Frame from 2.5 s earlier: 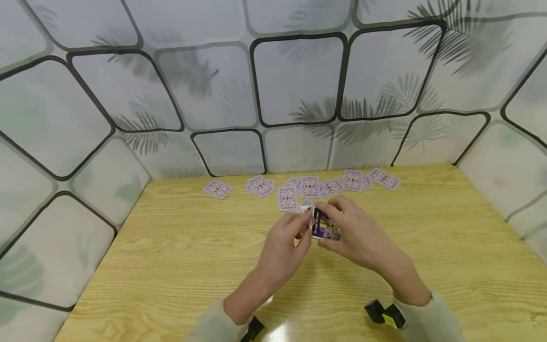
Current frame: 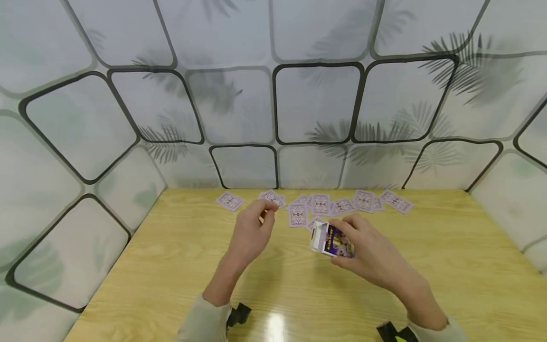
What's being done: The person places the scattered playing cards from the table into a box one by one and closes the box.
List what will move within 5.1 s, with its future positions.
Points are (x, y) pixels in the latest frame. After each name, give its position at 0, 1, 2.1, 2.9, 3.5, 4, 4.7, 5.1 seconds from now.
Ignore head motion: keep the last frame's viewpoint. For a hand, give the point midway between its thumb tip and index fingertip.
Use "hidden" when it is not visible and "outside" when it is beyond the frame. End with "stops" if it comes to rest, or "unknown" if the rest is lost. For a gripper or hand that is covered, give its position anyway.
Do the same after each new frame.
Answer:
purple-backed playing card: (230, 200) (232, 202) (242, 232) (246, 242) (257, 251) (273, 237) (300, 233) (301, 232)
left hand: (275, 209) (232, 200) (240, 229) (243, 237) (246, 243) (261, 228) (287, 228) (288, 224)

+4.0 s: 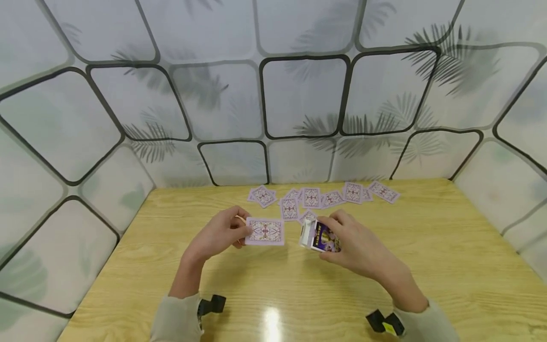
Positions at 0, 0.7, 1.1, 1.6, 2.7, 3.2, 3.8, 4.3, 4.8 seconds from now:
purple-backed playing card: (264, 232) (291, 227) (292, 226) (294, 228) (302, 233) (307, 233) hidden hidden hidden
left hand: (252, 224) (278, 223) (278, 218) (281, 217) (296, 225) (304, 232) (310, 239) stops

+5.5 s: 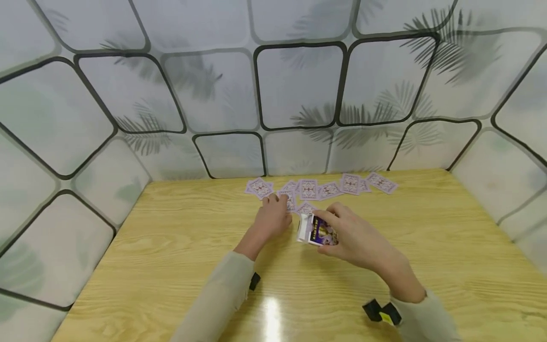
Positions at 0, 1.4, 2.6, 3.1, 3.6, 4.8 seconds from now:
purple playing card box: (322, 230) (324, 230) (324, 232) (322, 232) (306, 215) (320, 223)
purple-backed playing card: (288, 202) (291, 213) (287, 221) (274, 230) (268, 211) (291, 214)
left hand: (287, 205) (291, 216) (287, 218) (272, 219) (264, 200) (286, 200)
right hand: (315, 231) (317, 232) (316, 234) (316, 233) (300, 216) (313, 224)

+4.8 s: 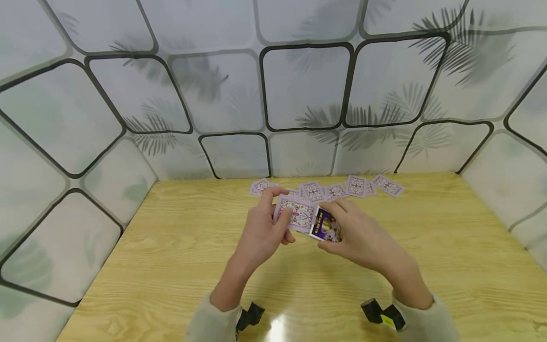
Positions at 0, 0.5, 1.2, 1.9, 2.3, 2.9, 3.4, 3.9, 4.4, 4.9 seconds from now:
purple playing card box: (325, 225) (325, 228) (323, 228) (326, 229) (327, 229) (328, 230) (329, 227) (337, 224) stops
left hand: (291, 201) (297, 203) (298, 207) (315, 232) (316, 234) (317, 234) (307, 211) (299, 217) (305, 216) (308, 224)
right hand: (318, 226) (316, 228) (315, 229) (316, 230) (318, 230) (319, 231) (321, 229) (329, 225) stops

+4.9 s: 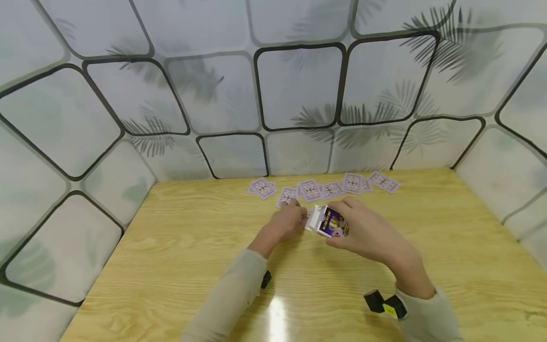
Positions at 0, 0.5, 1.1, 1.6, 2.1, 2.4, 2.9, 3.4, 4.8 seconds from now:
purple-backed playing card: (305, 219) (302, 225) (302, 237) (299, 246) (296, 240) (291, 223) (293, 217) (290, 198) (297, 214)
left hand: (305, 221) (296, 226) (295, 240) (289, 248) (288, 241) (284, 229) (289, 211) (279, 206) (293, 210)

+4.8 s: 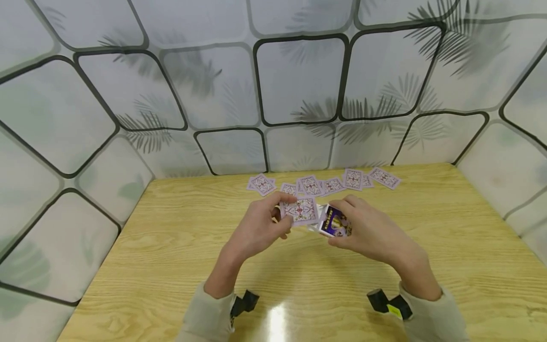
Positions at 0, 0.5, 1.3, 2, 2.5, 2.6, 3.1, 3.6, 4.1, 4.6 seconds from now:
purple-backed playing card: (298, 212) (305, 218) (306, 217) (309, 217) (310, 219) (310, 219) (310, 219) (312, 216) hidden hidden
left hand: (294, 209) (301, 213) (299, 198) (302, 202) (306, 208) (307, 208) (308, 212) (313, 214) (317, 223) (318, 229)
right hand: (328, 224) (326, 224) (321, 227) stops

